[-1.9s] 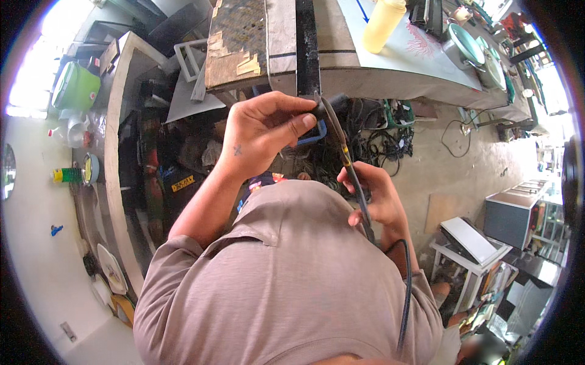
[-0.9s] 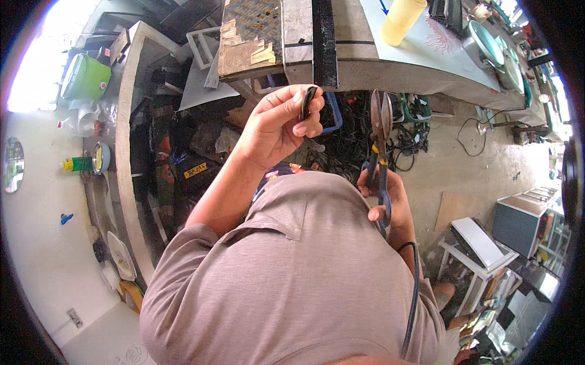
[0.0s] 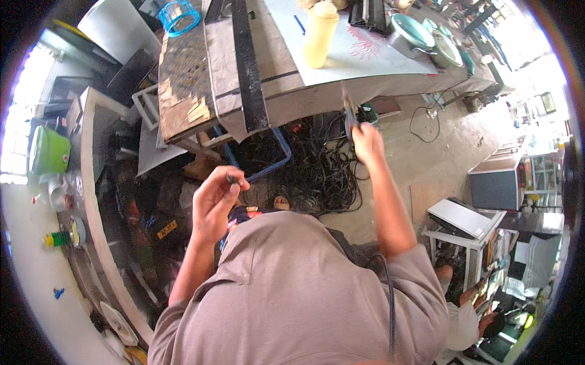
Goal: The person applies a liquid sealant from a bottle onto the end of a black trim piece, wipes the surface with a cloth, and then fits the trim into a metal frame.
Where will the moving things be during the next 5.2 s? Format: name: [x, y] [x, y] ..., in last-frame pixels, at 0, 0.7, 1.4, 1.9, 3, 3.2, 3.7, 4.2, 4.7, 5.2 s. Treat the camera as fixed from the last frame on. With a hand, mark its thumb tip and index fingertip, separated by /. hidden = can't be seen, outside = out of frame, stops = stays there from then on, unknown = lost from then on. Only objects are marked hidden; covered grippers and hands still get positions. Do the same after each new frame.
scissors with gray and yellow handles: [350, 115] [351, 41] stops
black rubber trim strip: [232, 181] [212, 206] [163, 162] [116, 201] [81, 211] [77, 203] [80, 193] [82, 185] [78, 187] [80, 178]
yellow squeeze bottle: [320, 36] [323, 36] [293, 94] [124, 220] [62, 220] [57, 212] [54, 183] [55, 170] [52, 166] [47, 166]
left hand: [239, 187]/[241, 177] [216, 210]/[214, 187] [145, 180]/[144, 164] [105, 187]/[109, 166] [70, 194]/[69, 183] [63, 185]/[63, 174] [65, 169]/[64, 162] [64, 158]/[65, 154] stops
right hand: [351, 122]/[357, 134] [306, 51]/[350, 36] [284, 108]/[309, 67] [169, 225]/[166, 171] [100, 217]/[75, 178] [90, 206]/[65, 170] [69, 175]/[50, 144] [67, 165]/[51, 137] [64, 164]/[50, 136] [61, 163]/[50, 138]

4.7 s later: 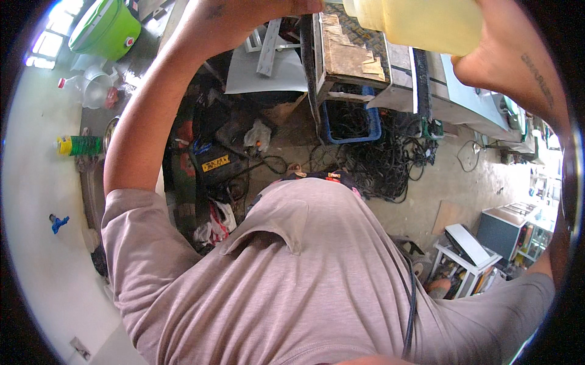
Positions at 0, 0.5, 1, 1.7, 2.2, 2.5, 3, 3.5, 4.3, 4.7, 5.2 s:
black rubber trim strip: [308, 64] [300, 53] [311, 52] [302, 37] [249, 114] [252, 159] [379, 120] [478, 138] [504, 156] [492, 170] [509, 143]
yellow squeeze bottle: [420, 20] [408, 4] [417, 17] [380, 97] [389, 17] [374, 5] stops
left hand: [313, 7]/outside outside outside outside [244, 117]/[246, 107] [250, 163]/[252, 154] [379, 89]/[382, 88] [445, 82]/[441, 78] [318, 168]/[313, 176] [311, 181]/[319, 194] [311, 145]/[302, 156]
right hand: [472, 69]/outside [466, 61]/outside [458, 73]/[425, 6] [374, 116]/[382, 67] [375, 4]/[408, 4] outside [365, 139]/[380, 114] [485, 142]/[476, 141] [527, 144]/[519, 139] [533, 136]/[527, 134] [539, 154]/[530, 142]

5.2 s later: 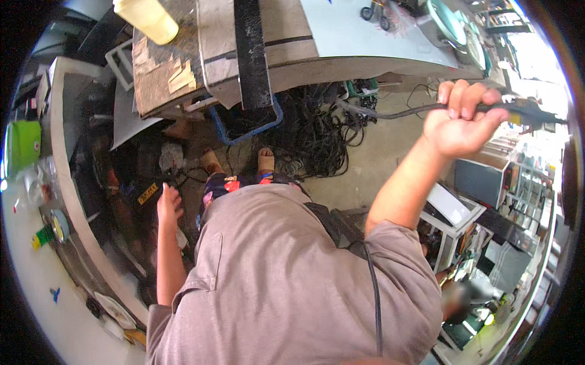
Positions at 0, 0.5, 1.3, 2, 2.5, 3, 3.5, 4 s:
black rubber trim strip: [425, 109] [336, 134] [299, 154] [310, 154] [312, 159] [315, 159] [314, 163] [316, 176]
long black metal frame profile: [250, 41] [250, 41] [280, 95] [302, 103] [306, 109] [311, 115] [308, 119] [306, 122]
left hand: [165, 184]/[173, 188] [228, 78]/[261, 93] [247, 75]/[308, 92] [269, 68]/[332, 91] [276, 72]/[331, 93] [277, 79]/[328, 95] [276, 88]/[319, 99] [280, 88]/[326, 103]
right hand: [508, 123]/[481, 100] [334, 142]/[325, 136] [304, 160]/[292, 162] [314, 162]/[302, 166] [320, 161]/[305, 170] [316, 161]/[308, 164] [314, 165]/[313, 167] [324, 162]/[308, 167]

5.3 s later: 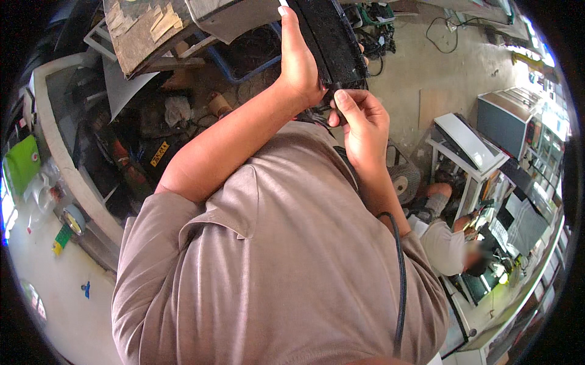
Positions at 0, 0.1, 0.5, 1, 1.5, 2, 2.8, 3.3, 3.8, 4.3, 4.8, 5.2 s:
black rubber trim strip: [336, 102] [337, 102] [338, 102] [337, 103] [333, 101] [335, 102] [337, 99] [334, 104] [334, 104] [325, 95] [334, 103] [336, 106]
left hand: [286, 6]/[344, 17] [282, 7]/[338, 15] [282, 1]/[347, 15] [282, 2]/[351, 18] [279, 2]/[353, 20] [283, 8]/[343, 20] [283, 3]/[349, 21] [287, 2]/[345, 15] [283, 6]/[337, 16] [281, 4]/[344, 18] outside/[357, 17] outside/[356, 23]

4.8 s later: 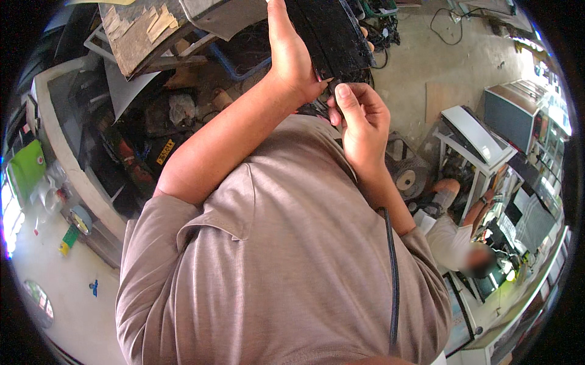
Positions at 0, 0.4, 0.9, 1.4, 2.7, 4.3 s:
black rubber trim strip: [334, 96] [335, 99] [334, 106] [345, 91] [371, 101] [312, 96]
long black metal frame profile: [324, 29] [325, 33] [328, 40] outside outside outside
left hand: outside/[352, 5] outside/[352, 12] outside/[350, 21] outside [194, 126]/[203, 125] [297, 105]/[299, 81]
right hand: [340, 87]/[333, 92] [341, 85]/[333, 92] [340, 88]/[330, 102] [355, 85]/[346, 97] [380, 85]/[372, 95] [310, 116]/[283, 99]

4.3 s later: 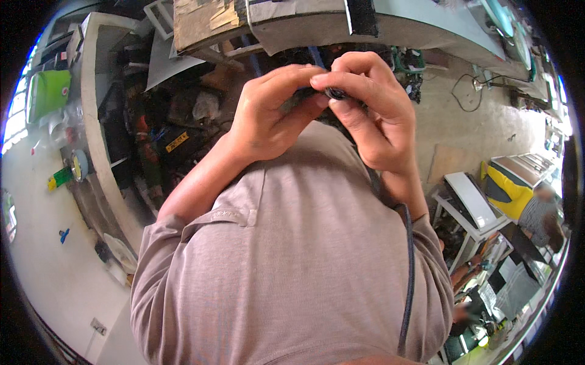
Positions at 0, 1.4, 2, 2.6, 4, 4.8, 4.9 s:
scissors with gray and yellow handles: hidden [393, 81] [373, 130] [346, 128] outside stops
black rubber trim strip: [336, 93] [260, 5] [347, 38] [312, 67] [243, 129] [394, 113] [397, 113]
long black metal frame profile: [361, 14] [361, 14] [361, 14] [361, 14] [361, 14] outside outside
left hand: [322, 103]/[329, 82] [243, 16]/[258, 2] [340, 42]/[339, 30] [297, 73]/[300, 61] [239, 135]/[243, 131] [346, 15]/[346, 22] [341, 47]/[338, 49]
right hand: [332, 105]/[318, 81] [402, 109]/[379, 100] [345, 212]/[349, 135] [325, 196]/[330, 158] [369, 15]/[374, 16] [405, 128]/[395, 122] [402, 127]/[393, 120]

